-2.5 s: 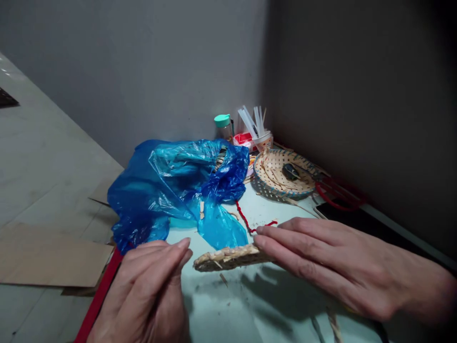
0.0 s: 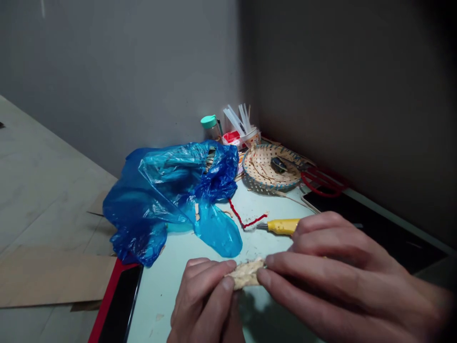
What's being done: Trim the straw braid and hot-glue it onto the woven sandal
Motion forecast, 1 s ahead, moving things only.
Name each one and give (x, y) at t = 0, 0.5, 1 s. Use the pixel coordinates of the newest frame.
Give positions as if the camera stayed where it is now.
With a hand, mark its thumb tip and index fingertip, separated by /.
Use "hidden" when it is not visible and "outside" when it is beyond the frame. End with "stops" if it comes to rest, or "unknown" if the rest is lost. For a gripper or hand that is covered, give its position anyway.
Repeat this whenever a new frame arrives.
woven straw sandal sole with braid tail: (246, 274) (229, 266) (218, 264)
left hand: (228, 278)/(238, 276) (212, 252)/(204, 247) (204, 252)/(199, 250)

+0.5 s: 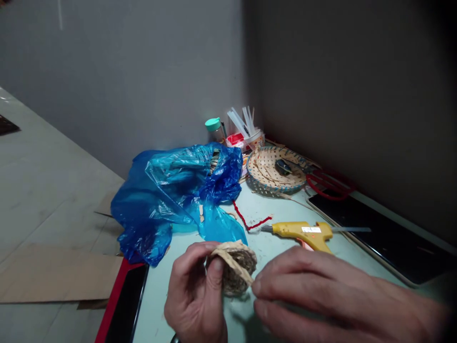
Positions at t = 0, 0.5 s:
woven straw sandal sole with braid tail: (234, 267) (224, 265)

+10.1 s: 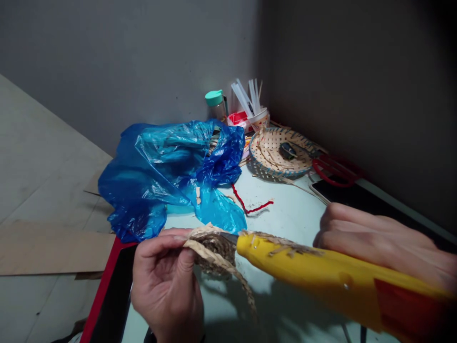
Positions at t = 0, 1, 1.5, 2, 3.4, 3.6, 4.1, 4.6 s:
woven straw sandal sole with braid tail: (214, 252) (210, 251) (209, 252) (199, 254) (229, 276) (233, 277) (241, 273) (240, 272)
yellow hot glue gun: (343, 284) (341, 282) (345, 256) (300, 202) (304, 218) stops
left hand: (192, 239)/(181, 244) (191, 239)/(175, 243) (191, 230)/(172, 234) (177, 231)/(165, 231) (218, 239)/(213, 222) (222, 239)/(225, 224) (226, 239)/(232, 226) (227, 235)/(231, 222)
right hand: (333, 281)/(316, 273) (342, 286)/(322, 280) (350, 287)/(317, 266) (302, 213)/(290, 230) (271, 241)/(259, 240) (269, 243)/(271, 259) (262, 239)/(270, 257) (264, 240)/(260, 257)

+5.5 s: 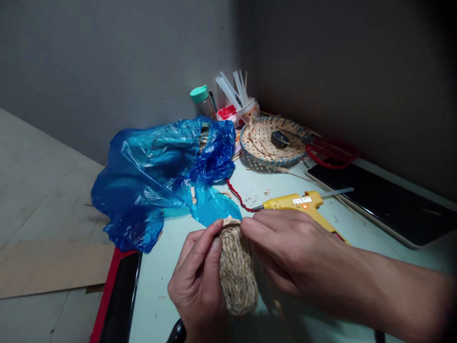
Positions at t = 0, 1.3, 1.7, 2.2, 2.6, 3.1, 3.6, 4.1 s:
woven straw sandal sole with braid tail: (236, 269) (227, 255) (227, 253) (222, 254) (222, 255) (225, 255) (217, 257) (222, 254)
left hand: (218, 238)/(220, 225) (217, 261)/(220, 247) (217, 257)/(218, 250) (212, 253)/(218, 245) (212, 251)/(221, 251) (213, 253)/(213, 246) (200, 245)/(201, 234) (191, 245)/(204, 239)
right hand: (257, 239)/(251, 256) (249, 252)/(241, 263) (248, 255)/(239, 264) (252, 252)/(239, 254) (253, 256)/(240, 254) (259, 255)/(237, 252) (243, 268)/(225, 260) (324, 226)/(320, 219)

